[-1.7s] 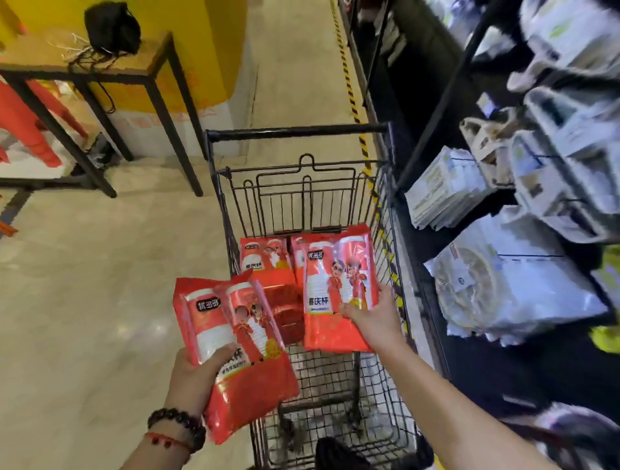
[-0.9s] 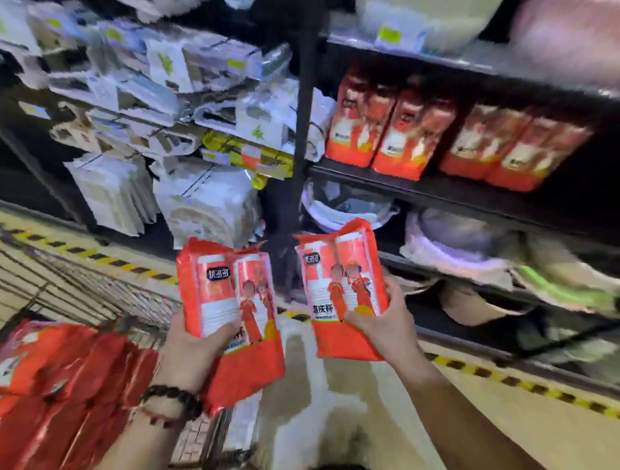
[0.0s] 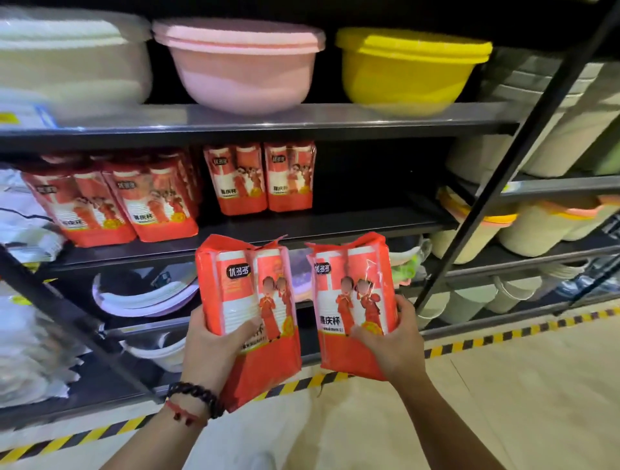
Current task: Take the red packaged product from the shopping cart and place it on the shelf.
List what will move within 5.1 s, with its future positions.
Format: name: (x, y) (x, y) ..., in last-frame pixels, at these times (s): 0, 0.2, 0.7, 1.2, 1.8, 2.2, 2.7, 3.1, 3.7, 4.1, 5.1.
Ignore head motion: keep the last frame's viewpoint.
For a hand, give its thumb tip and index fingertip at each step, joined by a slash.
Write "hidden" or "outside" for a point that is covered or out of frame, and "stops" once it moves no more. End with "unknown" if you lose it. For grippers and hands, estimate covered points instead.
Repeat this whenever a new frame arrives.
red pack of paper cups: (250, 318) (236, 279) (209, 185) (228, 181) (231, 187) (233, 190) (237, 190) stops
red pack of paper cups: (354, 305) (327, 263) (280, 184) (288, 179) (287, 187) (286, 187) (288, 184) (288, 187) (289, 187) (293, 184) (293, 184)
left hand: (257, 323)/(228, 303) (249, 292)/(221, 276) (222, 207)/(206, 194) (229, 208)/(221, 193) (226, 212)/(217, 194) (226, 214)/(221, 212) (230, 216)/(228, 212) (230, 218)/(227, 215) (237, 210)/(227, 205) (232, 238)/(226, 228) (187, 400)/(166, 392)
right hand: (349, 324)/(388, 295) (330, 287)/(365, 261) (298, 221)/(321, 198) (304, 213)/(319, 191) (300, 213)/(302, 204) (300, 210)/(301, 206) (302, 211)/(302, 202) (301, 210)/(303, 208) (302, 210)/(305, 207) (312, 226)/(315, 221) (226, 351)/(221, 344)

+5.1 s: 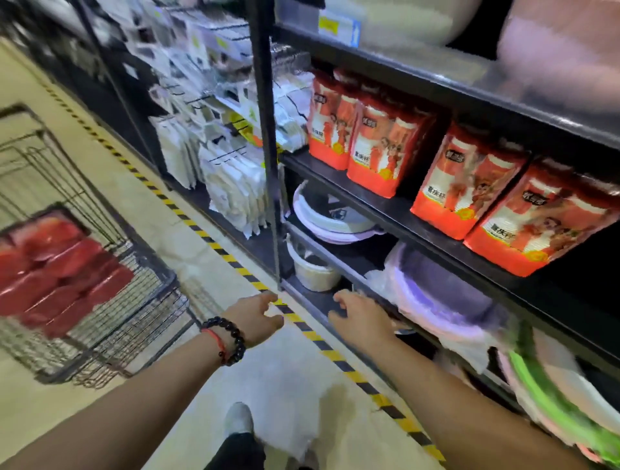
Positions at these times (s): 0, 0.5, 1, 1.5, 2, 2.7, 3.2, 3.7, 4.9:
red pack of paper cups: (46, 235) (46, 235) (46, 235) (46, 235) (46, 235) (44, 231) outside outside outside
red pack of paper cups: (8, 264) (8, 264) (8, 264) (8, 264) (8, 264) (8, 264) (8, 264) outside (103, 232)
left hand: (283, 314)/(278, 294) (70, 358)/(67, 338) outside outside outside outside outside outside outside
right hand: (332, 310)/(333, 300) (128, 319)/(137, 302) (53, 302)/(61, 293) (46, 243)/(50, 245) (44, 220)/(53, 220) (36, 221)/(59, 226) outside outside (62, 219)/(85, 199)

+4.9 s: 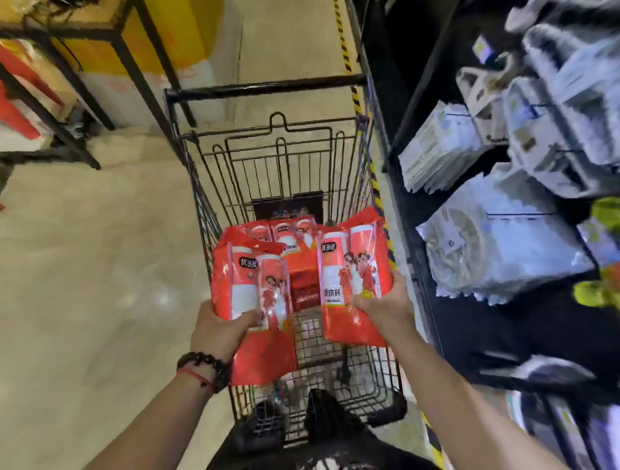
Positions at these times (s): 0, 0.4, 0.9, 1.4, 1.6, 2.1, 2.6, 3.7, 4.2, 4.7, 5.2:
red pack of paper cups: (254, 308) (295, 367) outside hidden hidden hidden hidden hidden hidden hidden hidden
red pack of paper cups: (354, 281) (419, 390) outside hidden hidden hidden hidden hidden hidden hidden hidden
left hand: (263, 317)/(237, 303) (304, 377)/(280, 330) outside unknown
right hand: (352, 297)/(381, 271) (403, 422)/(447, 401) outside unknown

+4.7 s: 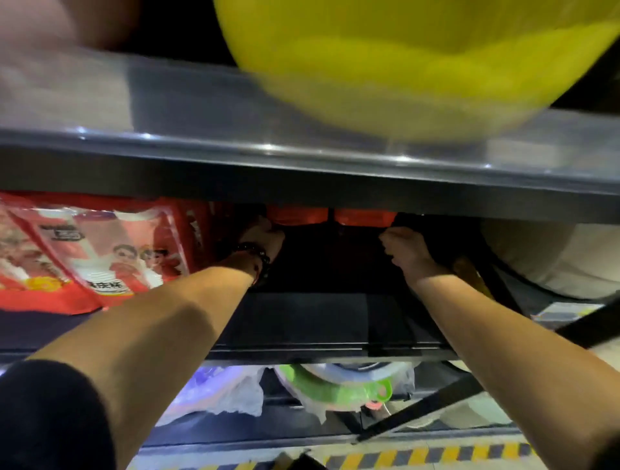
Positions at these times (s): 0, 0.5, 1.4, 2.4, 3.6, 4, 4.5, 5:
left hand: (280, 230)/(272, 230) (256, 346)/(253, 332) unknown
right hand: (377, 237)/(378, 241) (340, 342)/(340, 331) unknown

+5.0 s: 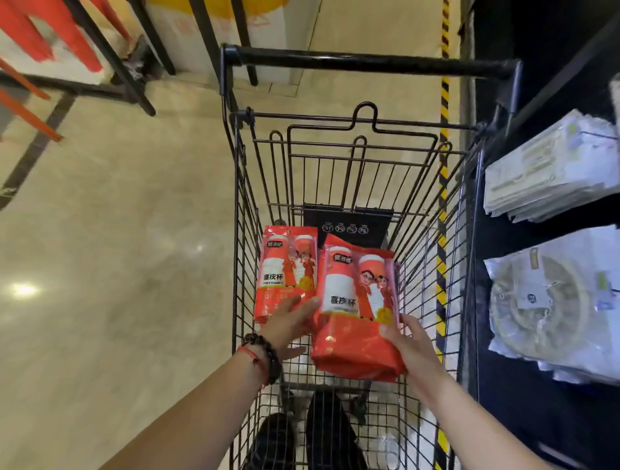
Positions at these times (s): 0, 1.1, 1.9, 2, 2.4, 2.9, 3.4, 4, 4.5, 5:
red pack of paper cups: (356, 308) (234, 355) (284, 414) (297, 461) outside hidden hidden hidden hidden hidden
red pack of paper cups: (287, 269) (296, 275) (425, 452) outside outside hidden hidden hidden hidden hidden
left hand: (329, 299)/(310, 295) (234, 362)/(208, 330) (290, 438)/(276, 364) outside/(297, 391) outside unknown
right hand: (373, 329)/(383, 318) (289, 287)/(304, 278) outside/(456, 447) outside outside unknown

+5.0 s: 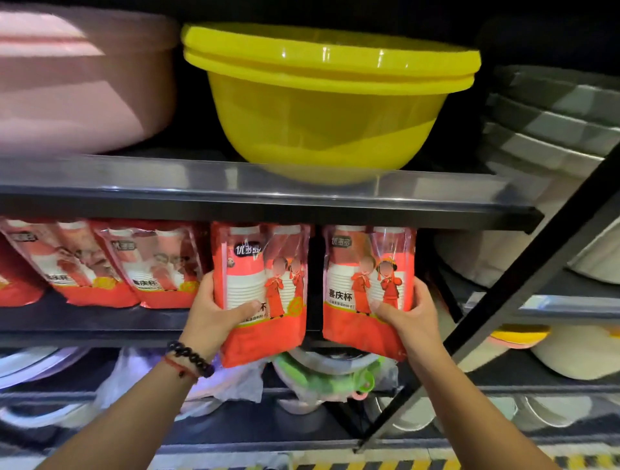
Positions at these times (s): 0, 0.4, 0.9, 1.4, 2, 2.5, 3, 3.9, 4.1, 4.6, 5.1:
red pack of paper cups: (262, 291) (282, 249) (287, 227) (288, 229) (290, 231) (290, 239) (290, 239) hidden hidden hidden hidden
red pack of paper cups: (368, 289) (363, 265) (353, 240) (345, 232) (350, 234) (348, 240) (348, 240) hidden hidden hidden hidden
left hand: (261, 310)/(238, 274) (284, 262)/(265, 236) (274, 235)/(266, 215) (288, 235)/(267, 211) (286, 235)/(269, 212) (278, 257)/(265, 254) (277, 352)/(273, 349) unknown
right hand: (371, 305)/(392, 278) (366, 282)/(387, 257) (361, 257)/(372, 230) (353, 234)/(364, 219) (362, 239)/(368, 223) (368, 272)/(370, 265) (323, 325)/(317, 317) outside unknown

